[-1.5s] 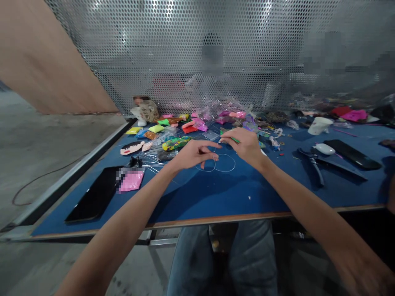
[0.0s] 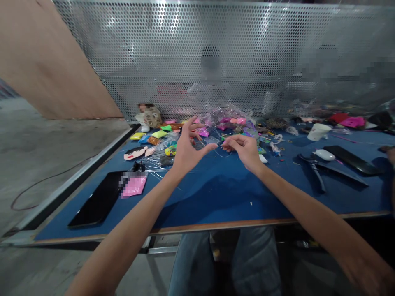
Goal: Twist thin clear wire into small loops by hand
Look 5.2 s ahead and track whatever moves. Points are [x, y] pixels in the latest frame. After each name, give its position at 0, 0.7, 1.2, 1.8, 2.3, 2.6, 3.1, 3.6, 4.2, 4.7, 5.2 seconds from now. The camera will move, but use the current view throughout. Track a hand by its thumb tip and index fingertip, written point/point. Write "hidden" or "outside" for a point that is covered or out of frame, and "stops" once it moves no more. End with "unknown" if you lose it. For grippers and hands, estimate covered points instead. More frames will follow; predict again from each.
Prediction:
thin clear wire: [219, 146] [216, 147] [218, 151] [217, 149] [221, 145] [222, 146] [217, 150] [215, 153] [217, 150] [217, 147] [216, 147]
left hand: [216, 145]/[205, 124] [215, 150]/[211, 157] [214, 155]/[210, 157] [215, 154]/[211, 151] [223, 155]/[220, 147] [220, 154]/[219, 145] [214, 144]/[201, 128] [214, 145]/[215, 140] [216, 148]/[215, 154] [212, 143]/[216, 146] [211, 142]/[216, 145]
right hand: [227, 140]/[225, 142] [226, 145]/[223, 148] [224, 149]/[222, 152] [223, 151]/[221, 152] [227, 144]/[225, 145] [225, 147]/[224, 148] [220, 154]/[220, 156] [219, 156]/[218, 154] [220, 153]/[221, 154] [222, 150]/[221, 148] [219, 154]/[217, 157]

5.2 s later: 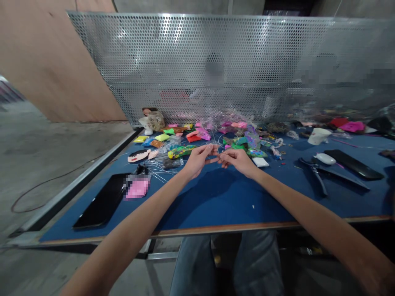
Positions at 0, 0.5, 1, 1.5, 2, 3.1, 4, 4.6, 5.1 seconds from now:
thin clear wire: [218, 150] [220, 148] [220, 148] [222, 147] [222, 147] [225, 159] [220, 159] [221, 153] [221, 151]
left hand: [214, 145]/[218, 148] [217, 147]/[218, 152] [217, 148]/[220, 152] [217, 148]/[221, 151] [216, 148]/[222, 150] [222, 173]/[220, 175] [221, 167]/[222, 158] [221, 157]/[220, 155] [217, 153]/[216, 152]
right hand: [222, 156]/[220, 160] [223, 155]/[222, 158] [224, 155]/[223, 158] [225, 152]/[225, 156] [226, 150]/[226, 154] [227, 160]/[228, 164] [226, 156]/[226, 161] [226, 153]/[226, 158] [226, 152]/[223, 155]

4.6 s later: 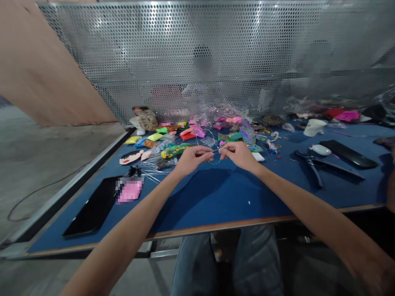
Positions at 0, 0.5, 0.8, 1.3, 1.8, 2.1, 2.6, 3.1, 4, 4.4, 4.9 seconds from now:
thin clear wire: [215, 150] [214, 149] [215, 149] [213, 157] [214, 162] [214, 163] [213, 165] [214, 156] [216, 160] [213, 164] [212, 164]
right hand: [219, 150]/[220, 155] [219, 149]/[217, 152] [219, 149]/[218, 152] [221, 151]/[221, 154] [218, 153]/[218, 157] [218, 154]/[217, 159] [217, 155]/[217, 160] [219, 151]/[219, 155] [215, 154]/[216, 159] stops

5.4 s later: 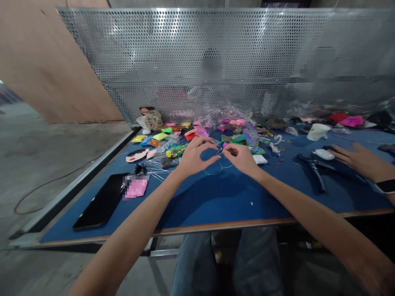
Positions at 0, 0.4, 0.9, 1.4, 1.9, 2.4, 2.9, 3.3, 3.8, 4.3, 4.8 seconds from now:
thin clear wire: [216, 164] [221, 154] [221, 155] [222, 155] [221, 156] [211, 166] [211, 166] [209, 169] [210, 168] [211, 171] [208, 172]
left hand: [220, 158]/[218, 149] [221, 151]/[219, 157] [223, 158]/[222, 169] [220, 151]/[221, 158] [224, 162]/[218, 142] [220, 153]/[221, 148] [215, 153]/[219, 154] [216, 155]/[215, 156] [213, 152]/[209, 155] [213, 152]/[212, 153] [215, 152]/[217, 152]
right hand: [225, 152]/[224, 156] [226, 151]/[225, 155] [228, 147]/[227, 151] [226, 152]/[224, 155] [225, 149]/[226, 153] [222, 154]/[223, 158] [221, 155]/[223, 161] [220, 156]/[221, 160] [222, 154]/[223, 158] [221, 157]/[222, 160] [219, 159]/[220, 163]

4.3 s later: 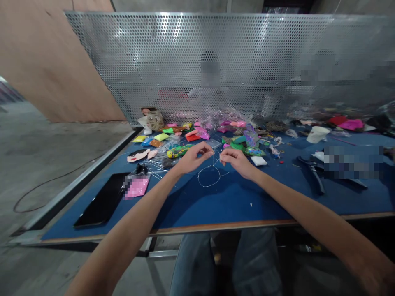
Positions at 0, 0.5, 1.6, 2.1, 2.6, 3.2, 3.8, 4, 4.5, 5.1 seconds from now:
thin clear wire: [211, 172] [208, 173] [211, 166] [212, 159] [210, 174] [211, 168] [207, 165] [209, 167] [212, 168] [213, 170]
left hand: [213, 153]/[213, 154] [215, 154]/[218, 154] [219, 158]/[222, 150] [216, 151]/[215, 151] [219, 152]/[218, 156] [220, 157]/[221, 153] [218, 154]/[218, 155] [218, 156]/[218, 156] [218, 155]/[217, 158] [220, 158]/[217, 162]
right hand: [221, 158]/[222, 161] [220, 160]/[220, 164] [223, 152]/[222, 156] [221, 154]/[219, 151] [220, 161]/[220, 158] [222, 155]/[225, 156] [222, 158]/[223, 155] [223, 155]/[224, 156] [223, 153]/[227, 154] [221, 159]/[224, 159]

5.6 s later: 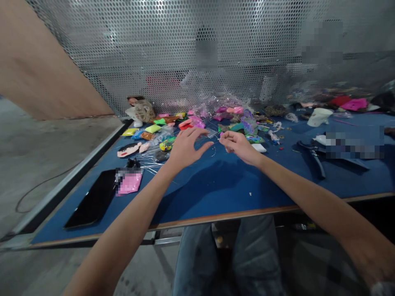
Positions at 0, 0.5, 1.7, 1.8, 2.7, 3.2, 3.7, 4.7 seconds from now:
thin clear wire: [215, 146] [214, 148] [216, 149] [215, 149] [214, 147] [215, 148] [216, 149] [215, 153]
left hand: [213, 144]/[211, 136] [212, 147]/[214, 149] [215, 150]/[213, 145] [214, 149]/[215, 141] [213, 150]/[213, 147] [213, 150]/[213, 148] [215, 150]/[212, 148] [214, 148]/[213, 144]
right hand: [219, 140]/[222, 142] [218, 144]/[220, 145] [216, 145]/[218, 149] stops

